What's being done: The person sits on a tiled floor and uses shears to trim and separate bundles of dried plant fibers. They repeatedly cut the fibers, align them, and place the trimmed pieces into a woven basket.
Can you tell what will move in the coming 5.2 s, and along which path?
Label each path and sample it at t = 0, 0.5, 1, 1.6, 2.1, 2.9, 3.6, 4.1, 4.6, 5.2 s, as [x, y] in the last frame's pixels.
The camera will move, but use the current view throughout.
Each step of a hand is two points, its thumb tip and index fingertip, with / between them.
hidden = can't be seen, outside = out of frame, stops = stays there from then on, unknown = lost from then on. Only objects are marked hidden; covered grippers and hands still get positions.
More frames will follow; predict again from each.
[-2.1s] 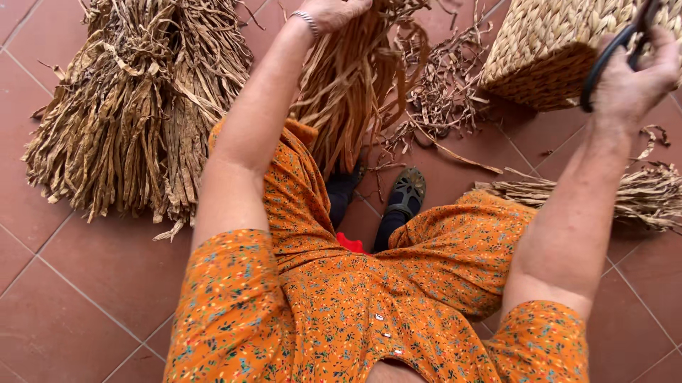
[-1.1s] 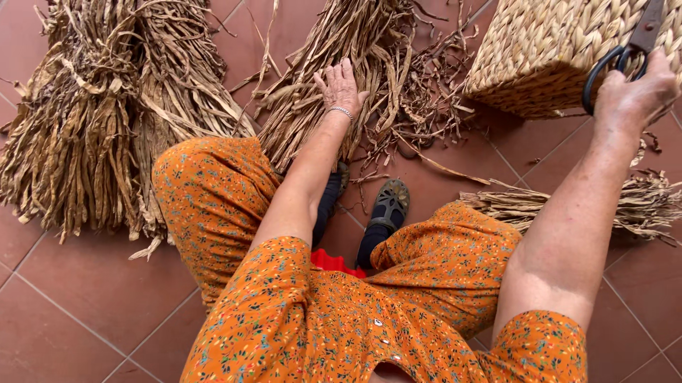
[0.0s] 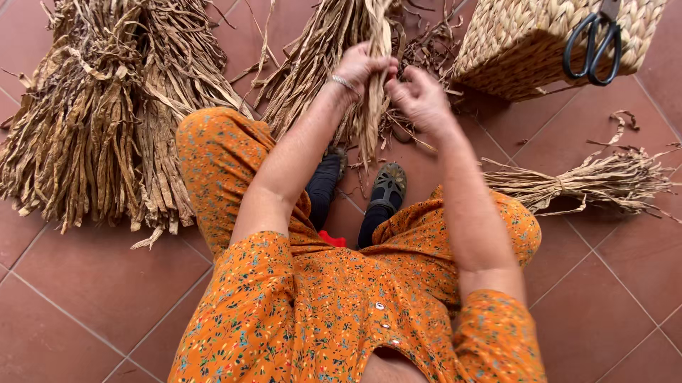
handful of dried fiber strands: [377, 59] [438, 67] [430, 61] [427, 84] [461, 69] [418, 99] outside [579, 55] [404, 38] [388, 12]
left hand: [389, 55]/[387, 50] [363, 70]/[363, 75] [403, 63]/[365, 22] [401, 41]/[410, 49] [393, 57]/[392, 60] [397, 3]/outside [263, 11]/[251, 9] [411, 69]/[413, 45] outside/[415, 4] outside
right hand: [390, 83]/[407, 67] [443, 91]/[420, 96] [449, 113]/[425, 121] [417, 112]/[407, 115] [439, 93]/[432, 97] [437, 174]/[431, 160] outside [528, 90]/[504, 93] [415, 97]/[404, 95] [457, 73]/[436, 68]

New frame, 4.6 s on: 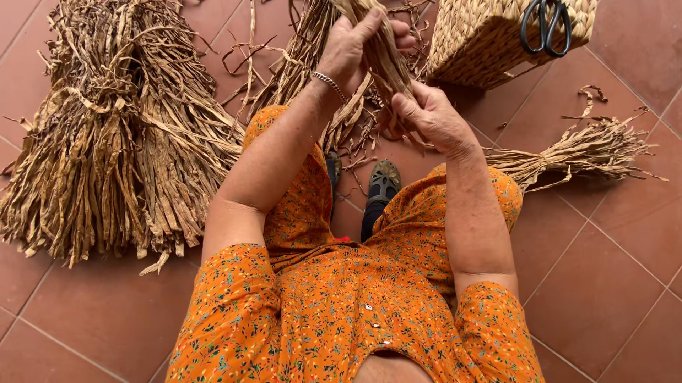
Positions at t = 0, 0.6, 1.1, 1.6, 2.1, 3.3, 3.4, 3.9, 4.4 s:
handful of dried fiber strands: [378, 43] [361, 21] [362, 19] [363, 22] [348, 21] [350, 21] [343, 17] [349, 17] [412, 37]
left hand: [377, 8]/[384, 12] outside [378, 13]/[383, 3] [377, 14]/[381, 7] [369, 10]/[369, 7] [356, 4]/[370, 4] outside outside/[369, 6] [417, 77]/[420, 70]
right hand: [396, 94]/[386, 95] [431, 68]/[412, 67] [418, 74]/[428, 60] [427, 70]/[428, 68] [413, 90]/[411, 90] [374, 94]/[372, 88] [377, 98]/[377, 96] [392, 87]/[390, 76] [428, 59]/[414, 50]

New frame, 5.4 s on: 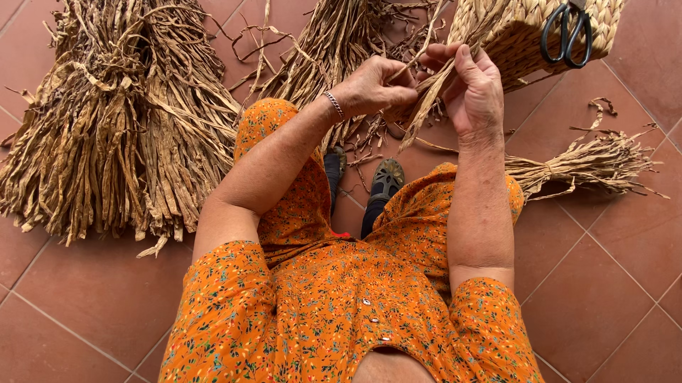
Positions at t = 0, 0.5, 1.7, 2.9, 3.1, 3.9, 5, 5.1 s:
black-handled shears: [571, 16] [571, 16] [571, 16] [571, 16] [571, 16] [571, 16] [571, 16] [580, 4]
handful of dried fiber strands: [460, 53] [453, 42] [439, 43] [464, 50] [462, 50] [355, 33] [364, 23] [362, 26]
left hand: [415, 92]/[410, 92] [420, 75]/[413, 76] [425, 60]/[416, 28] [401, 102]/[392, 106] [405, 101]/[397, 121] [364, 26]/[365, 26] [372, 30]/[367, 36] [368, 33]/[365, 40]
right hand: [466, 46]/[453, 49] [438, 52]/[434, 45] [430, 53]/[427, 44] [463, 40]/[462, 35] [466, 40]/[462, 35] [368, 107]/[367, 110] [515, 27]/[519, 26] [548, 34]/[560, 22]

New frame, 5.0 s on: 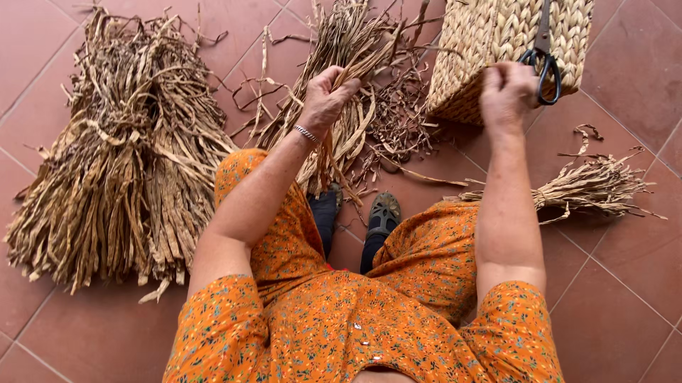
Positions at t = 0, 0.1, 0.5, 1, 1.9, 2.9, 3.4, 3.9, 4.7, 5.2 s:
black-handled shears: [541, 48] [541, 49] [540, 59] [525, 88] [409, 147] [420, 133] [425, 137] [426, 137] [417, 142] [451, 133]
handful of dried fiber strands: [352, 72] [349, 75] [345, 84] [353, 72] [361, 74] [369, 79] [372, 81] [365, 77] [351, 72] [345, 82]
left hand: [359, 78]/[355, 83] [355, 81]/[353, 87] [351, 91]/[343, 99] [366, 81]/[359, 75] [379, 82]/[366, 73] [380, 88]/[370, 86] [384, 90]/[374, 88] [377, 84]/[368, 80] [359, 75]/[354, 78] [350, 93]/[342, 90]
right hand: [491, 67]/[494, 66] [523, 71]/[532, 60] [523, 83]/[553, 68] [536, 121]/[486, 105] [431, 139]/[388, 150] [445, 129]/[395, 133] [443, 131]/[401, 139] [442, 136]/[400, 133] [434, 141]/[401, 139] [472, 140]/[429, 124]

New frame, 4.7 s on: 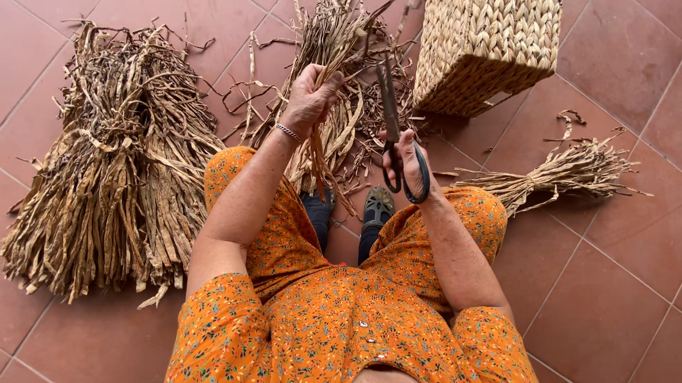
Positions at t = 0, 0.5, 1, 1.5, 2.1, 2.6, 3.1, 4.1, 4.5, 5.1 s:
black-handled shears: [393, 133] [421, 123] [433, 124] [442, 118] [452, 108] [435, 121] [453, 111] [379, 138] [395, 125] [418, 117]
handful of dried fiber strands: [330, 72] [325, 82] [324, 86] [326, 87] [329, 112] [328, 109] [330, 110] [344, 69] [349, 82] [327, 74]
left hand: [338, 74]/[334, 79] [329, 92]/[323, 90] [325, 98]/[319, 97] [323, 94]/[322, 105] [323, 121]/[324, 127] [322, 117]/[322, 122] [327, 120]/[327, 124] [339, 84]/[336, 70] [346, 94]/[343, 77] [325, 76]/[332, 89]
right hand: [413, 134]/[383, 135] [448, 130]/[408, 119] [450, 127]/[416, 132] [466, 127]/[421, 117] [476, 111]/[432, 108] [460, 128]/[419, 120] [471, 108]/[434, 116] [406, 139]/[362, 142] [421, 125]/[375, 132] [437, 119]/[397, 119]

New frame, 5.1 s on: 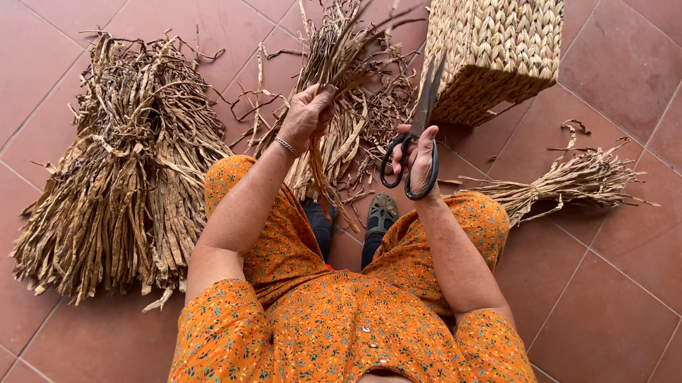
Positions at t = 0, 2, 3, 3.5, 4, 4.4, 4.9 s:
handful of dried fiber strands: [330, 85] [252, 98] [334, 111] [407, 141] [526, 257] [518, 309] [476, 308]
single long dried fiber strand: [448, 182] [448, 182] [515, 154] hidden hidden hidden hidden
left hand: [328, 87]/[335, 100] [271, 104]/[278, 106] [348, 102]/[354, 107] unknown

